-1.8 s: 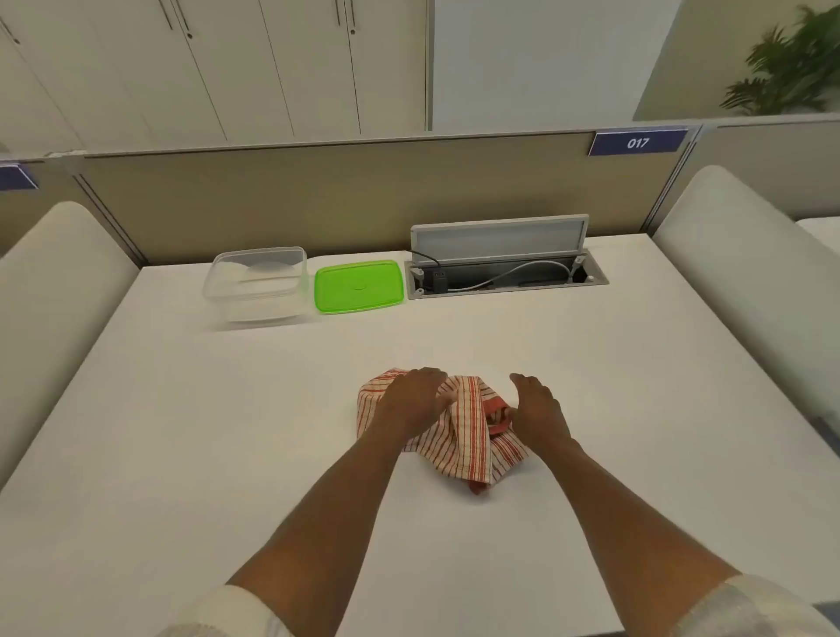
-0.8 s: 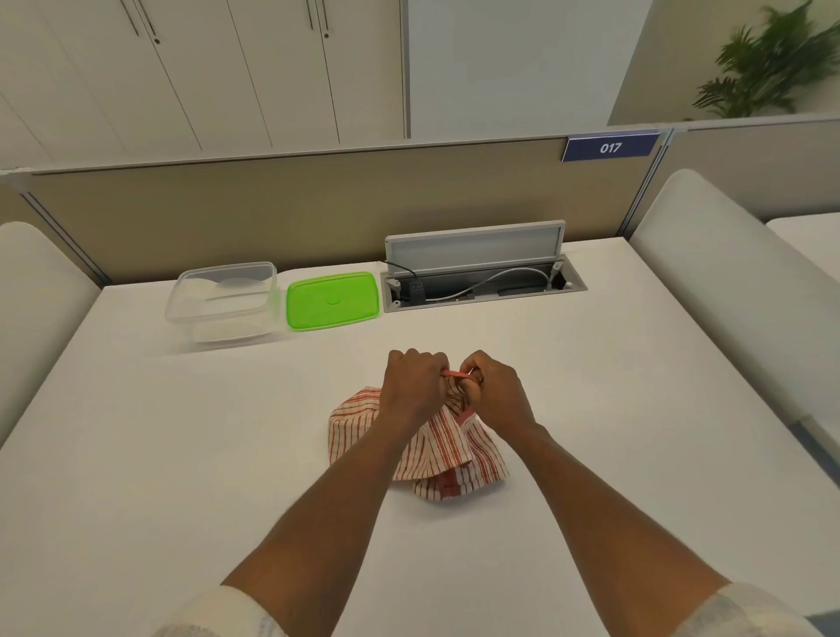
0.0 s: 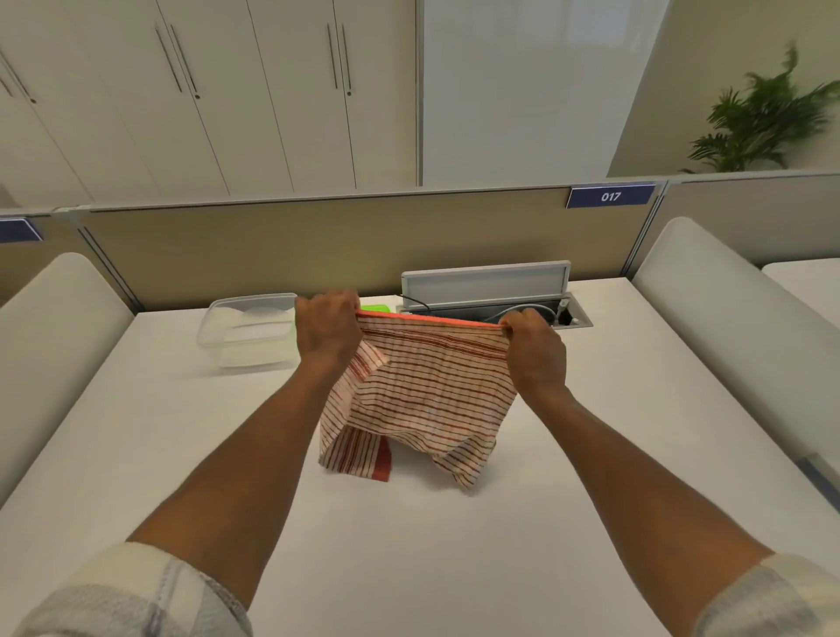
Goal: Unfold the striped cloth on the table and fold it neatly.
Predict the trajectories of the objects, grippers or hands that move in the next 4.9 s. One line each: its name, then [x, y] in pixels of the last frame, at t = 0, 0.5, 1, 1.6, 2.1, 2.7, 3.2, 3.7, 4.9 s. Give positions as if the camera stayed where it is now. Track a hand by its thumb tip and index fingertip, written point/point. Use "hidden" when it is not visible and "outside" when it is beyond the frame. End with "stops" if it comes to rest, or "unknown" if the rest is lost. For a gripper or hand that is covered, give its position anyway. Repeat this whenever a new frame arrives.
red and white striped cloth: [420, 391] [404, 367] [402, 341] [400, 311] [407, 440] [410, 456] [414, 435] [412, 441] [408, 434]
left hand: [340, 312]/[351, 313] [285, 278]/[286, 286] [264, 256]/[265, 261] [236, 227]/[244, 235] [264, 420]/[276, 414] [280, 404]/[282, 401] [303, 384]/[307, 381] [312, 388]/[303, 390] [315, 385]/[306, 384]
right hand: [499, 328]/[503, 336] [509, 280]/[516, 282] [516, 235]/[519, 238] [555, 212]/[549, 213] [555, 431]/[543, 427] [526, 416]/[533, 415] [513, 379]/[521, 383] [499, 391]/[512, 382] [317, 453]/[316, 440]

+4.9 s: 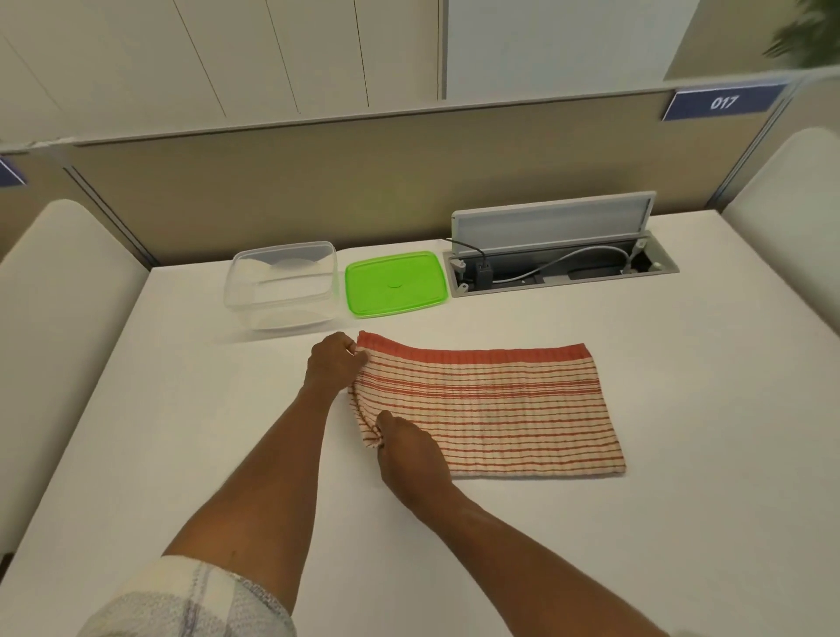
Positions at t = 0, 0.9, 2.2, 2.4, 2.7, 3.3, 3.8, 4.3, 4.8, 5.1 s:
red and white striped cloth: [483, 410] [568, 403] [555, 407] [552, 409] [550, 411] [552, 403] [556, 386] [543, 374] [536, 369] [532, 369]
left hand: [368, 352]/[357, 352] [585, 334]/[576, 325] [549, 428]/[541, 423] [534, 475]/[521, 449] [505, 476]/[508, 447] [505, 445]/[502, 440] [520, 402]/[507, 392] [492, 355]/[484, 351] [485, 346]/[479, 346] [482, 345]/[477, 345]
right hand: [383, 435]/[379, 419] [584, 433]/[584, 434] [584, 460]/[586, 429] [581, 481]/[578, 443] [596, 474]/[584, 443] [613, 468]/[597, 455] [615, 399]/[608, 397] [594, 346]/[606, 333] [580, 337]/[591, 330] [577, 342]/[586, 338]

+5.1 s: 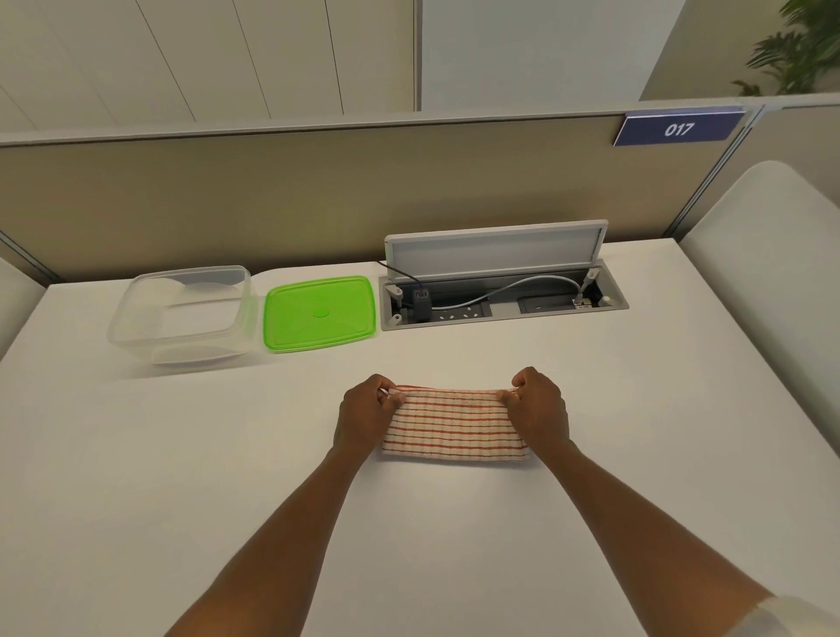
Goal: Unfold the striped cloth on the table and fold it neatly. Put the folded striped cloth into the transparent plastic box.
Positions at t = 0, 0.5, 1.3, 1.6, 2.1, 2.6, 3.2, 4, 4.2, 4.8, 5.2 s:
red and white striped cloth: [454, 423] [460, 424] [456, 425] [457, 425] [456, 437] [445, 459] [402, 468] [250, 396] [204, 348] [152, 263] [179, 293]
left hand: [400, 394]/[395, 393] [422, 398]/[414, 368] [433, 426]/[407, 383] [405, 407]/[378, 408] [397, 424]/[386, 425] [386, 450]/[374, 450] [335, 460]/[325, 459] [175, 401]/[165, 399] [126, 354]/[117, 353] [82, 262]/[75, 261] [120, 287]/[116, 288]
right hand: [505, 392]/[515, 388] [492, 384]/[512, 368] [490, 429]/[497, 391] [508, 419]/[531, 399] [504, 447]/[525, 435] [502, 462]/[507, 448] [458, 475]/[459, 456] [302, 402]/[312, 382] [262, 351]/[270, 331] [205, 267]/[216, 252] [222, 288]/[225, 277]

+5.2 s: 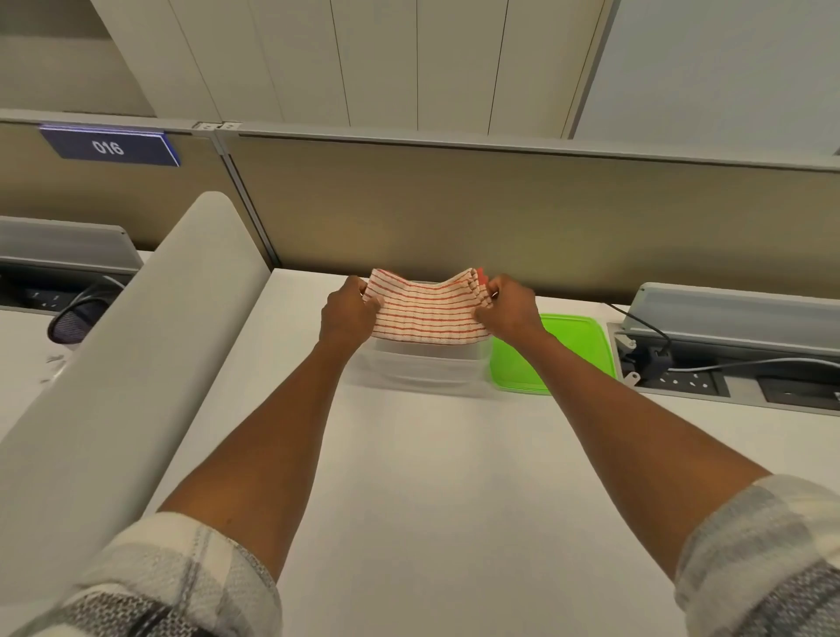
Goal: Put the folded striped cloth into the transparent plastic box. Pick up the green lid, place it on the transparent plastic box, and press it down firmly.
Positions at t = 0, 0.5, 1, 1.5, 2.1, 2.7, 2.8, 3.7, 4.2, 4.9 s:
red and white striped cloth: [428, 310] [427, 325] stops
green plastic lid: [554, 353] [554, 353] [554, 353] [554, 353] [554, 353] [550, 357] [553, 357] [583, 342] [521, 323] [445, 320]
left hand: [377, 295]/[368, 294] [386, 309]/[371, 302] [382, 320]/[372, 314] [394, 326]/[378, 291] [518, 383]/[534, 371] [514, 385]/[524, 381] [515, 387]/[528, 383] [536, 341]/[519, 330] [473, 326]/[438, 289] [393, 321]/[373, 292]
right hand: [480, 315]/[482, 303] [473, 315]/[481, 307] [486, 323]/[486, 313] [508, 334]/[517, 304] [610, 389]/[599, 367] [626, 407]/[606, 384] [629, 407]/[608, 385] [666, 346]/[670, 330] [615, 309]/[619, 295] [505, 310]/[516, 293]

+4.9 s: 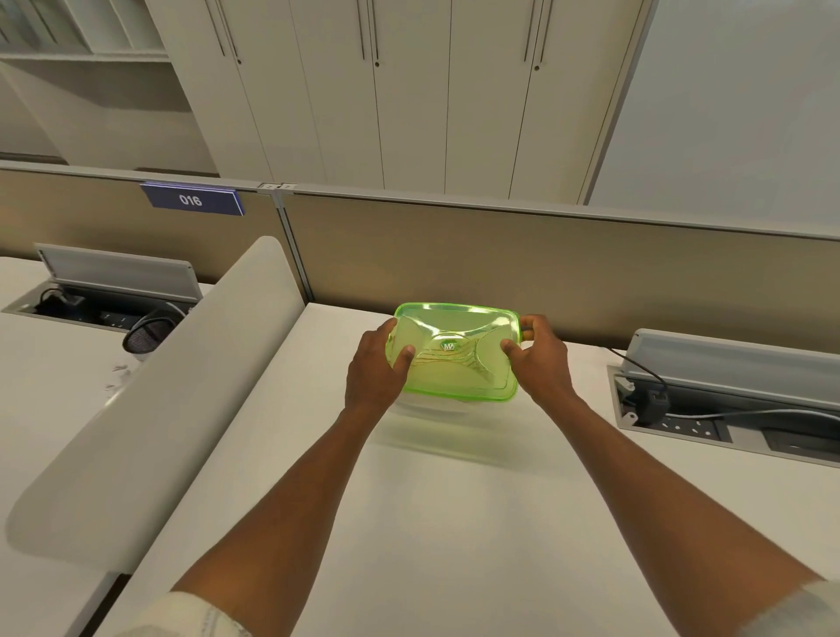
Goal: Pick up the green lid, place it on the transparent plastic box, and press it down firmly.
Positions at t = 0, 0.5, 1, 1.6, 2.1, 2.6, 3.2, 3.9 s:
left hand: [407, 347]/[392, 322] [400, 353]/[387, 332] [400, 344]/[388, 327] [395, 346]/[386, 323] [395, 349]/[384, 321] [395, 350]/[385, 322] [395, 349]/[383, 325] [383, 346]/[373, 338]
right hand: [505, 343]/[514, 328] [484, 365]/[499, 348] [483, 355]/[497, 340] [486, 352]/[494, 331] [483, 347]/[496, 324] [487, 348]/[498, 322] [486, 347]/[497, 323] [482, 348]/[501, 330]

